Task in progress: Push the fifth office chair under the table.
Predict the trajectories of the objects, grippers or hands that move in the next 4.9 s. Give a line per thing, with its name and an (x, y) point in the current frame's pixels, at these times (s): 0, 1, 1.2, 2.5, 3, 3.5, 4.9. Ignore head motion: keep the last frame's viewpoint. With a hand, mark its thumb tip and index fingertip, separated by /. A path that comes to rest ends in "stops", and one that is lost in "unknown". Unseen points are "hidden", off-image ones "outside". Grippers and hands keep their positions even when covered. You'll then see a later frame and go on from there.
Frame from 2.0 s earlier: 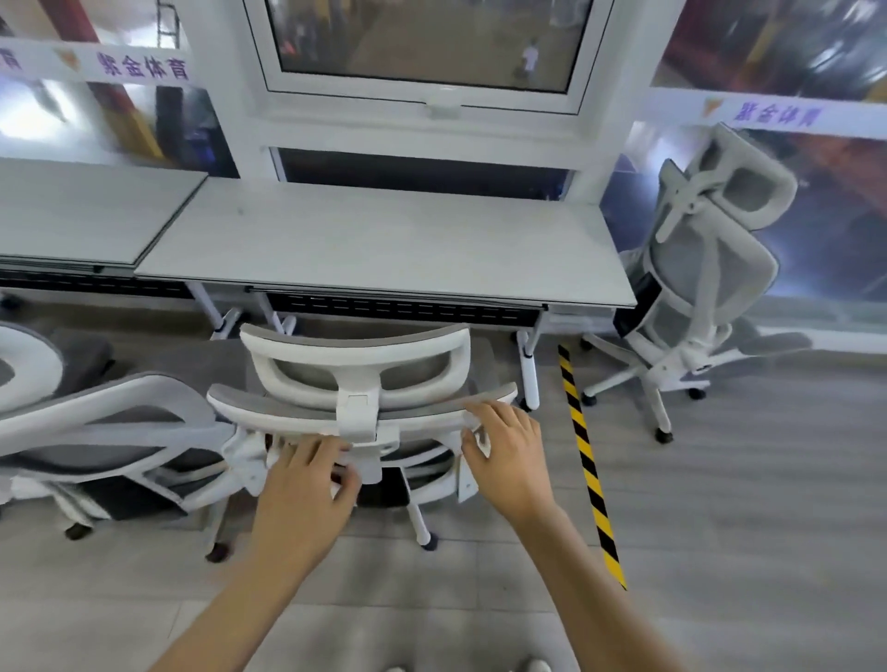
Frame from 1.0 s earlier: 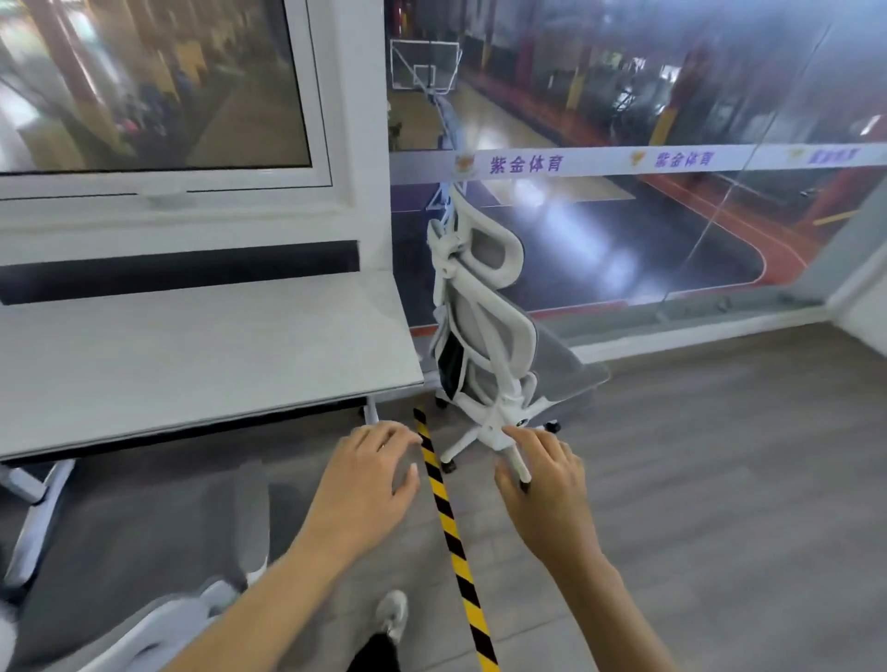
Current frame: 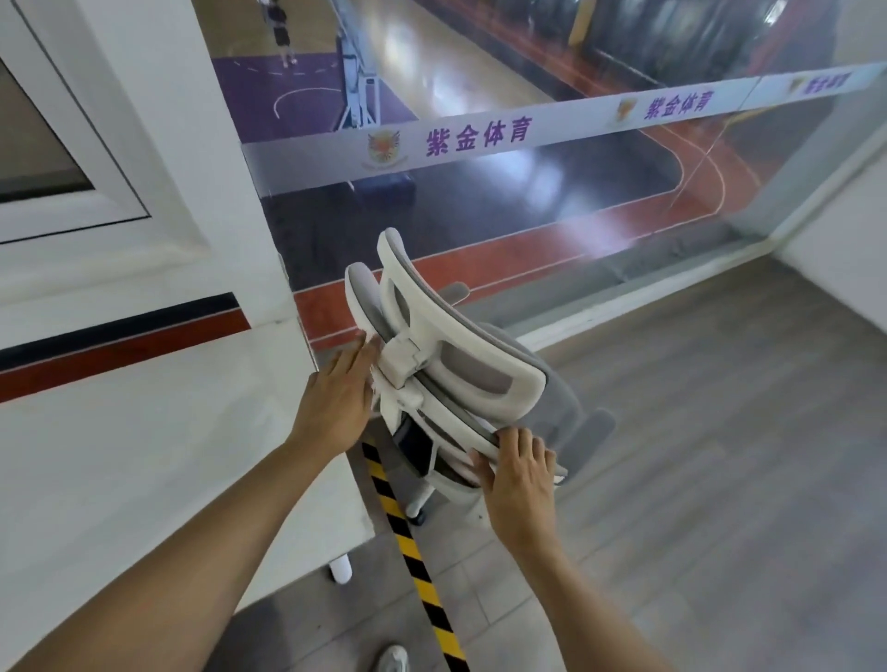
white and grey office chair: (457, 395) (612, 658) outside outside outside outside outside
left hand: (372, 387)/(373, 340) outside outside unknown
right hand: (476, 448)/(498, 442) outside outside unknown

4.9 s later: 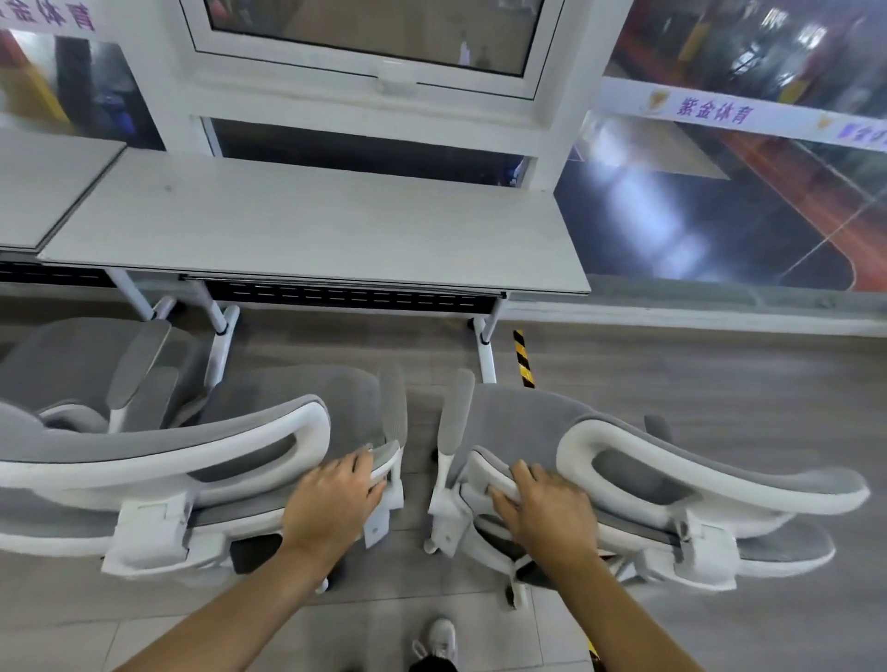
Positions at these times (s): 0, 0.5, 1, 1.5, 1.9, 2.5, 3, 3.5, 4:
white and grey office chair: (644, 506) (642, 442) (625, 413) (620, 387) (632, 406) (632, 403) (624, 400) (627, 397) outside
white and grey office chair: (208, 492) (221, 431) (204, 409) (204, 409) (199, 404) (197, 405) (195, 407) (200, 404) (201, 396)
left hand: (378, 479)/(360, 467) (392, 411)/(366, 407) (367, 407)/(345, 394) (364, 407)/(343, 391) (356, 398)/(333, 385) (364, 405)/(341, 394) (352, 404)/(330, 395) (358, 407)/(338, 394) (356, 421)/(358, 401)
right hand: (498, 497)/(521, 494) (521, 446)/(537, 437) (510, 409)/(524, 409) (516, 396)/(530, 394) (524, 417)/(537, 415) (519, 408)/(532, 404) (514, 406)/(528, 401) (518, 399)/(525, 392) (467, 395)/(462, 376)

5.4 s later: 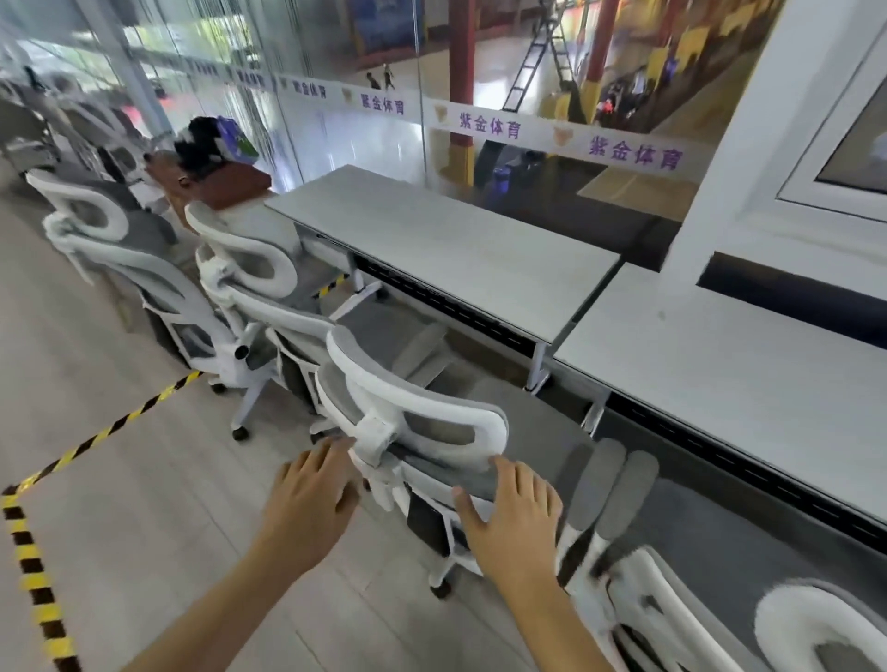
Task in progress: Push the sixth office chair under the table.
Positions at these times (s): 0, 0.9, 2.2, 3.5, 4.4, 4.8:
white and grey office chair: (423, 443) (406, 467) (415, 423) (435, 424) (400, 400) (400, 400)
white and grey office chair: (270, 312) (270, 312) (270, 312) (270, 312) (240, 270) (261, 284)
left hand: (346, 493)/(349, 451) (316, 420)/(329, 388) (343, 370)/(346, 357) (265, 335)/(282, 326) (168, 236)/(174, 237) (199, 241)/(214, 234)
right hand: (463, 491)/(490, 470) (375, 486)/(424, 488) (412, 435)/(457, 429) (369, 403)/(383, 395) (216, 267)/(237, 269) (210, 262)/(229, 272)

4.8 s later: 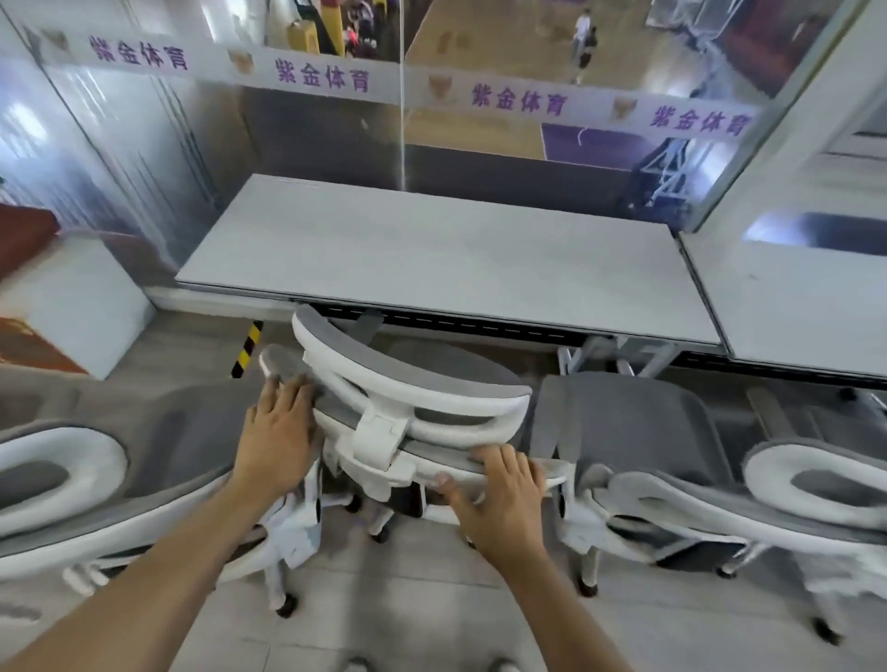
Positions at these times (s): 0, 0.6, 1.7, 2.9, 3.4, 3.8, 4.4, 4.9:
white and grey office chair: (409, 436) (468, 452) (435, 445) stops
white and grey office chair: (111, 506) (111, 506) outside (25, 429) (15, 453) (17, 453) (59, 369) (38, 364)
left hand: (312, 431)/(312, 398) (366, 484)/(365, 444) outside outside outside outside outside outside
right hand: (444, 473)/(473, 468) (536, 460)/(548, 464) (51, 551)/(118, 508) (72, 468)/(136, 439) (40, 505)/(111, 483) (56, 504)/(126, 478) (93, 388)/(148, 373) (118, 389)/(153, 361)

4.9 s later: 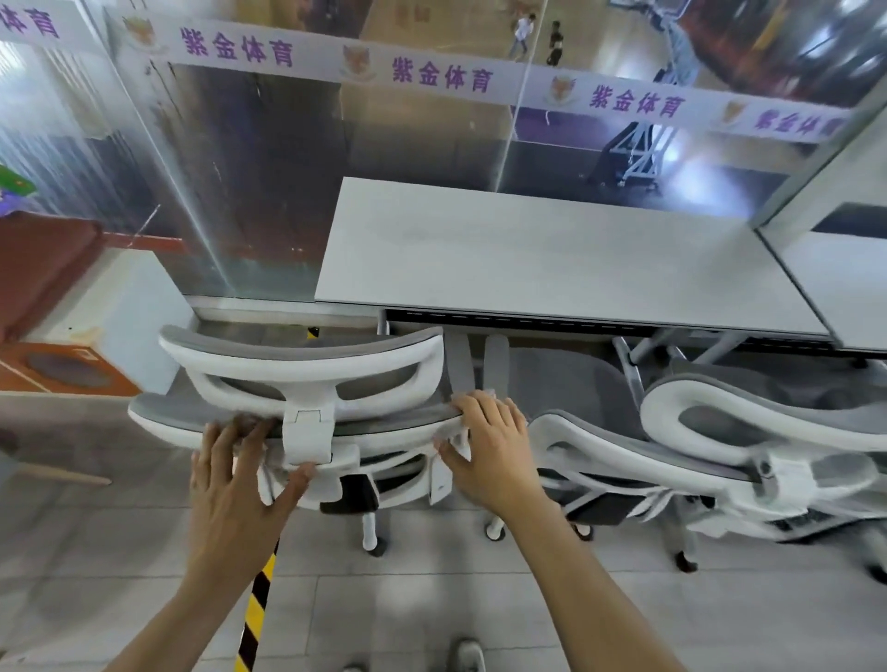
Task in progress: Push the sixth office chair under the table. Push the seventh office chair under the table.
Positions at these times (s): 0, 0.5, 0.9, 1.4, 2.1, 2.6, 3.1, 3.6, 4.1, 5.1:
white and grey office chair: (818, 388) (818, 388) (818, 388) (818, 388) (818, 388) outside outside outside outside outside
white and grey office chair: (700, 450) (704, 454) (725, 443) (715, 440) (839, 453) (786, 447) (777, 456) (780, 458) (808, 457) (789, 460)
white and grey office chair: (312, 416) (331, 419) (329, 426) (372, 429) (711, 374) stops
left hand: (306, 469)/(269, 430) (518, 455)/(511, 412) (456, 449)/(476, 402) (434, 450)/(444, 415) outside (878, 469)/(838, 449) (866, 476)/(819, 461) (861, 486)/(822, 470) (882, 483)/(841, 468) (862, 481)/(850, 462)
right hand: (439, 439)/(452, 405) (636, 466)/(642, 457) (661, 473)/(658, 451) (646, 469)/(644, 442) outside outside outside outside outside outside

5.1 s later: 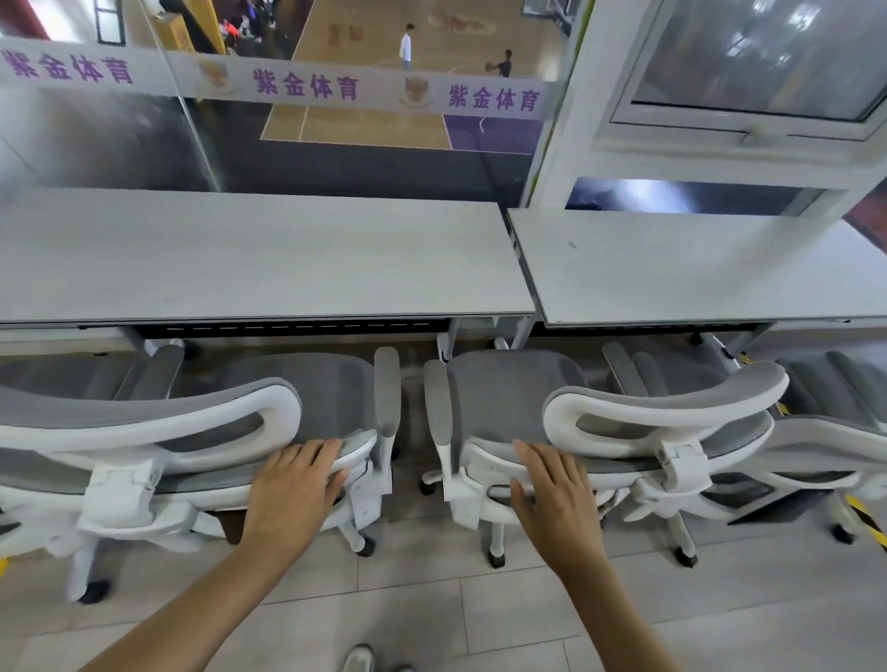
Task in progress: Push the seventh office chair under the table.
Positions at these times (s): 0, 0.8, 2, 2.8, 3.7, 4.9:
white and grey office chair: (610, 443) outside stops
white and grey office chair: (180, 464) (107, 487) (135, 480) (124, 477) (135, 477) (146, 485)
white and grey office chair: (69, 374) (69, 374) outside outside outside outside
left hand: (342, 475)/(333, 454) (66, 562)/(79, 531) outside outside outside outside
right hand: (519, 483)/(522, 449) (214, 470)/(213, 435) outside/(32, 491) outside/(17, 487) outside/(29, 469) outside/(35, 496)

